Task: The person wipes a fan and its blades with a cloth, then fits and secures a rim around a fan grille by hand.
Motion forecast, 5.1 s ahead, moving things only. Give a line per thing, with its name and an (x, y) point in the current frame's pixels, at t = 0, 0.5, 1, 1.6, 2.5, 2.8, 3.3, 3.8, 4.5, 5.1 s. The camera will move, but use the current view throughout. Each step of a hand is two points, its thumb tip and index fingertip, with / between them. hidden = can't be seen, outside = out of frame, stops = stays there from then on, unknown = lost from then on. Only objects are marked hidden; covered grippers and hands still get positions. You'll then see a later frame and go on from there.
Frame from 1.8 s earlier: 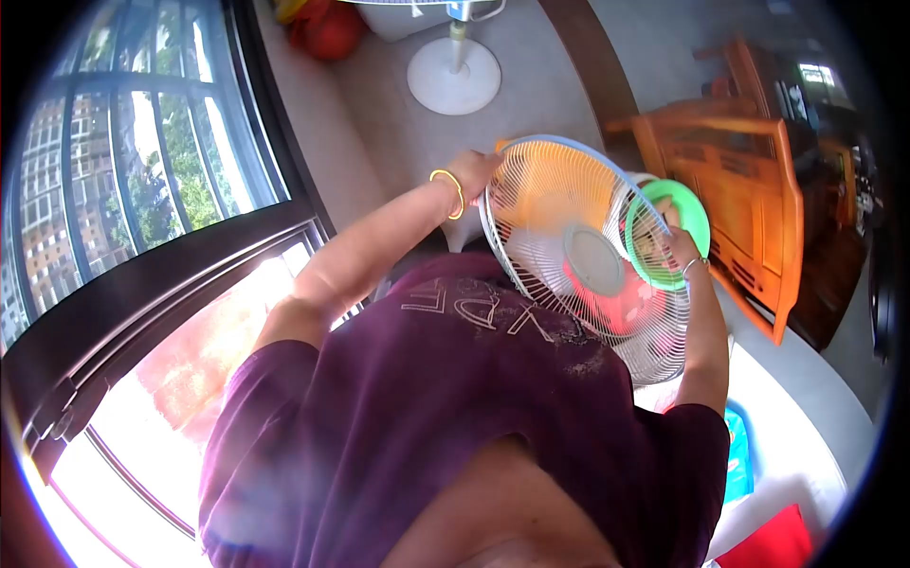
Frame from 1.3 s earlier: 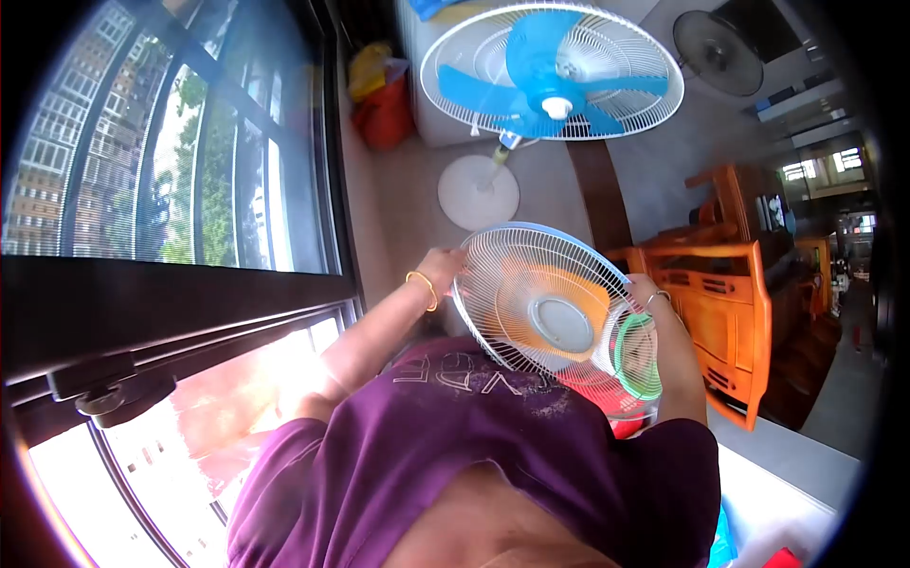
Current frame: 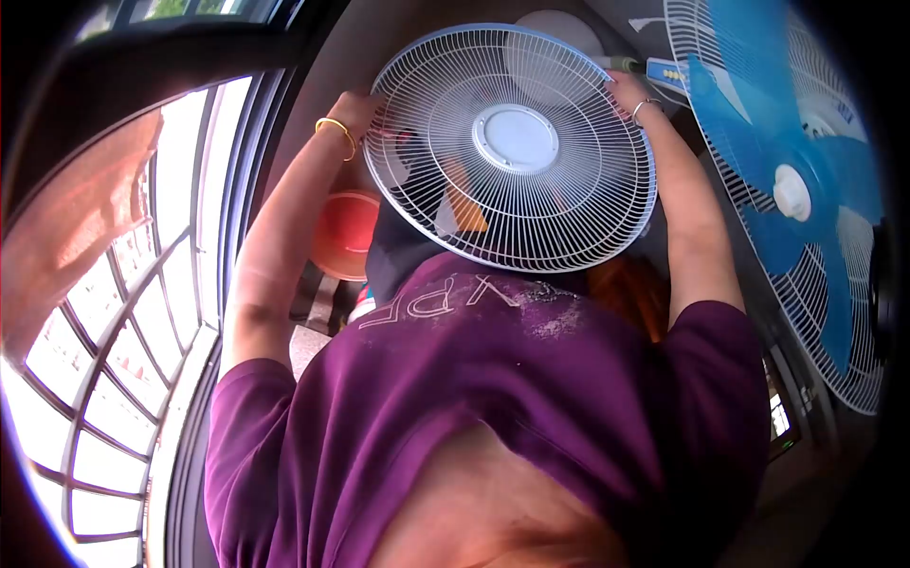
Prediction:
white wire fan grille: (515, 141) (500, 128) (474, 180) (387, 203) (382, 210) (383, 208) (383, 211) (383, 203) (382, 200) (388, 210)
light blue plastic grille rim: (512, 146) (495, 134) (472, 184) (387, 205) (381, 210) (380, 208) (379, 212) (379, 203) (379, 200) (390, 216)
left hand: (384, 98)/(388, 103) (378, 123)/(375, 112) (363, 245)/(350, 233) (317, 266)/(299, 258) (320, 279)/(307, 272) (322, 274)/(309, 267) (295, 262)/(292, 252) (263, 225)/(258, 217) (266, 230)/(261, 222) (342, 287)/(339, 280)
right hand: (604, 84)/(596, 74) (591, 62)/(588, 48) (553, 64)/(539, 42) (400, 94)/(380, 79) (386, 97)/(366, 84) (385, 98)/(368, 86) (367, 115)/(359, 104) (331, 117)/(327, 104) (321, 113)/(313, 103) (328, 112)/(321, 103)

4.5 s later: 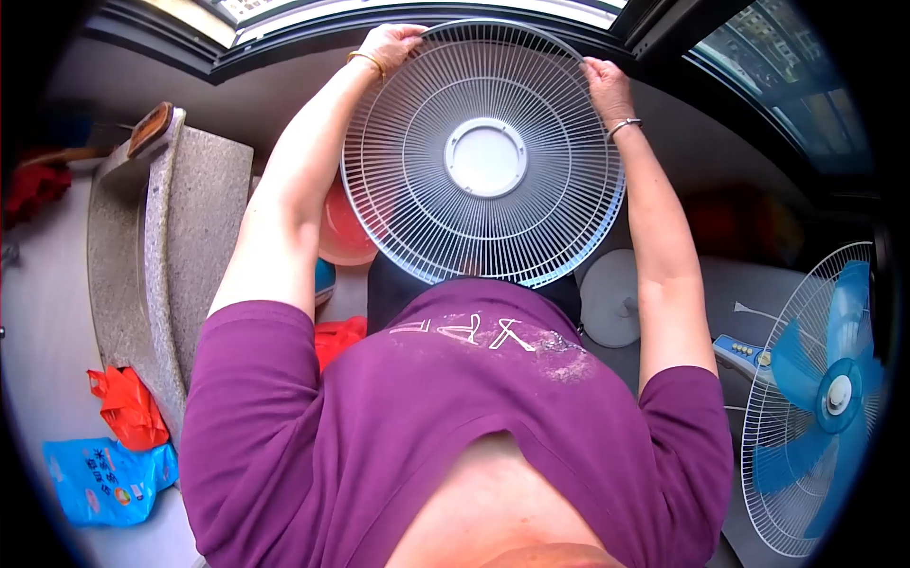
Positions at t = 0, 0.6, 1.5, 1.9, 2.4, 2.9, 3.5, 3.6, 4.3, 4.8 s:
light blue plastic grille rim: (483, 155) (473, 171) (489, 167) (489, 157) (483, 161) stops
left hand: (422, 39)/(428, 34) (345, 158)/(348, 154) (349, 105)/(366, 108) (349, 102)/(368, 114) (349, 121)/(361, 125) (356, 115)/(363, 120) (369, 84)/(373, 86) (366, 84)/(369, 85) (373, 77)/(375, 76) (369, 79)/(367, 80)
right hand: (581, 63)/(582, 58) (583, 69)/(582, 64) (606, 67)/(606, 64) (602, 71)/(603, 67) (592, 73)/(593, 70) stops

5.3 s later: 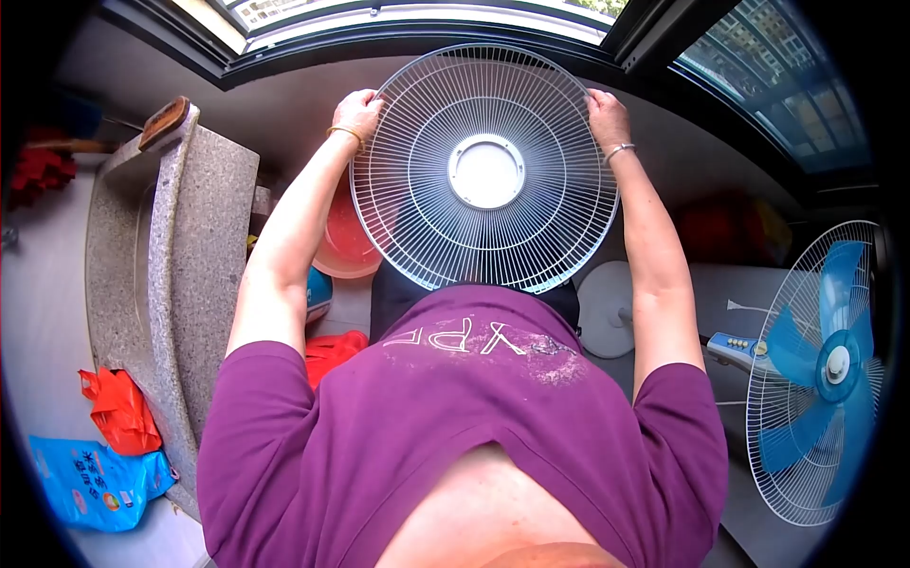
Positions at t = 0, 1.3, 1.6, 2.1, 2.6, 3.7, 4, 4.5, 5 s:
white wire fan grille: (486, 170) (480, 178) (478, 182) (478, 184) (474, 189) (506, 138) (507, 155) (504, 170) (509, 174)
light blue plastic grille rim: (485, 169) (480, 181) (478, 187) (477, 189) (474, 194) (502, 146) (503, 161) (501, 173) (506, 177)
left hand: (381, 98)/(379, 98) (359, 184)/(360, 170) (377, 239)/(381, 236) (389, 256)/(387, 244) (392, 258)/(387, 245) (404, 194)/(397, 180) (421, 225)/(409, 199) (450, 247)/(440, 227) (451, 244)/(437, 228)
right hand: (588, 97)/(587, 89) (598, 201)/(594, 205) (590, 225)/(584, 229) (570, 259)/(573, 248) (566, 260)/(568, 249) (566, 246)/(585, 227) (564, 243)/(582, 224) stops

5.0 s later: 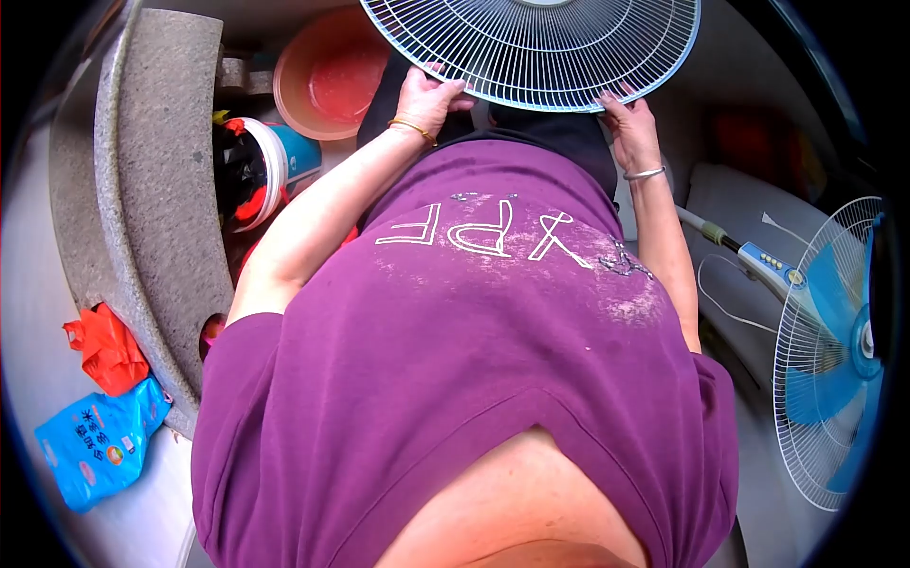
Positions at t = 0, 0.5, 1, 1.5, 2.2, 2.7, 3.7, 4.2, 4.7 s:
white wire fan grille: (537, 9) (542, 7) (545, 4) outside outside outside outside outside outside
light blue plastic grille rim: (533, 11) (538, 9) (541, 7) outside outside outside outside outside (510, 3)
left hand: (462, 80)/(443, 64) (457, 77)/(454, 70) (460, 70)/(457, 66) (469, 64)/(467, 62) (478, 63)/(468, 52) (482, 66)/(472, 55) (453, 63)/(445, 44) (416, 84)/(414, 72) (409, 75)/(406, 57)
right hand: (603, 98)/(616, 85) (593, 109)/(608, 93) (563, 102)/(559, 98) (567, 94)/(567, 94) (589, 93)/(595, 92) (630, 85)/(628, 87) (680, 49)/(673, 46) (642, 60)/(640, 57) (643, 61)/(643, 59)

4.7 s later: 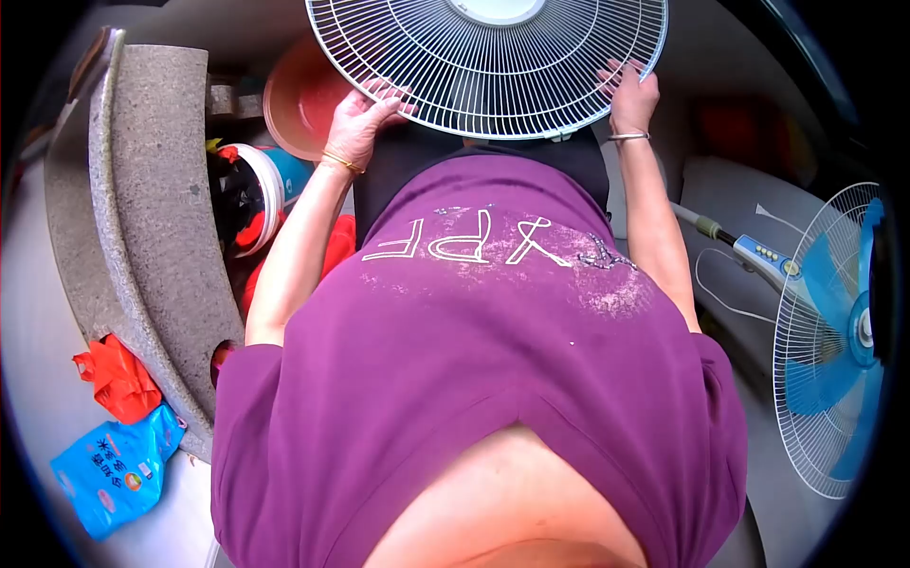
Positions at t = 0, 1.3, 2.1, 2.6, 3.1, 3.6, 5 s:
white wire fan grille: (493, 11) (499, 49) (508, 52) (518, 55) (526, 52) (521, 45) outside
light blue plastic grille rim: (489, 17) (498, 52) (506, 55) (513, 58) (519, 55) (515, 51) outside
left hand: (395, 99)/(390, 80) (393, 96)/(390, 74) (410, 104)/(389, 71) (412, 107)/(396, 69) (407, 98)/(392, 64) (403, 96)/(389, 67) (374, 25)/(366, 16)
right hand: (627, 64)/(627, 61) (648, 81)/(637, 78) (646, 89)/(642, 85) (633, 108)/(645, 88) (652, 95)/(665, 83) (655, 92)/(665, 80) (657, 94)/(658, 84)

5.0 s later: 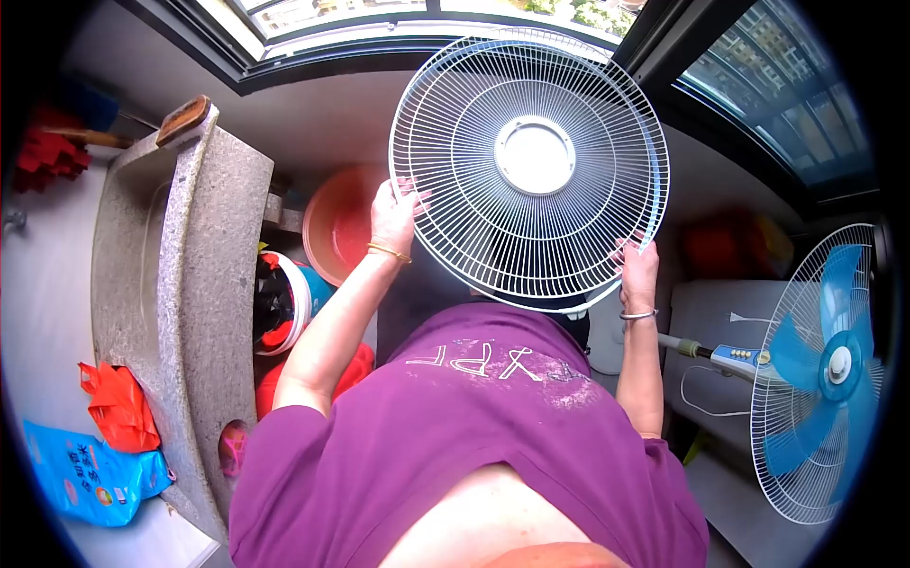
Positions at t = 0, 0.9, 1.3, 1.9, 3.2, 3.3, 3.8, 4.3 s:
white wire fan grille: (535, 156) (515, 178) (515, 183) (515, 183) (519, 180) (519, 180) (519, 182) (517, 189)
light blue plastic grille rim: (529, 168) (515, 174) (518, 166) (518, 169) (517, 179) (518, 179) (516, 182) (514, 196)
left hand: (414, 188)/(409, 178) (418, 116)/(413, 105) (414, 122)/(420, 105) (411, 101)/(411, 88) (402, 102)/(411, 92) (401, 103)/(411, 94) (402, 107)/(411, 99) (400, 123)/(409, 120)
right hand: (627, 241)/(628, 231) (604, 252)/(608, 240) (633, 209)/(631, 204) (641, 147)/(643, 119) (648, 155)/(646, 140) (650, 156)/(646, 141) (647, 162)/(643, 148) (636, 171)/(635, 164)

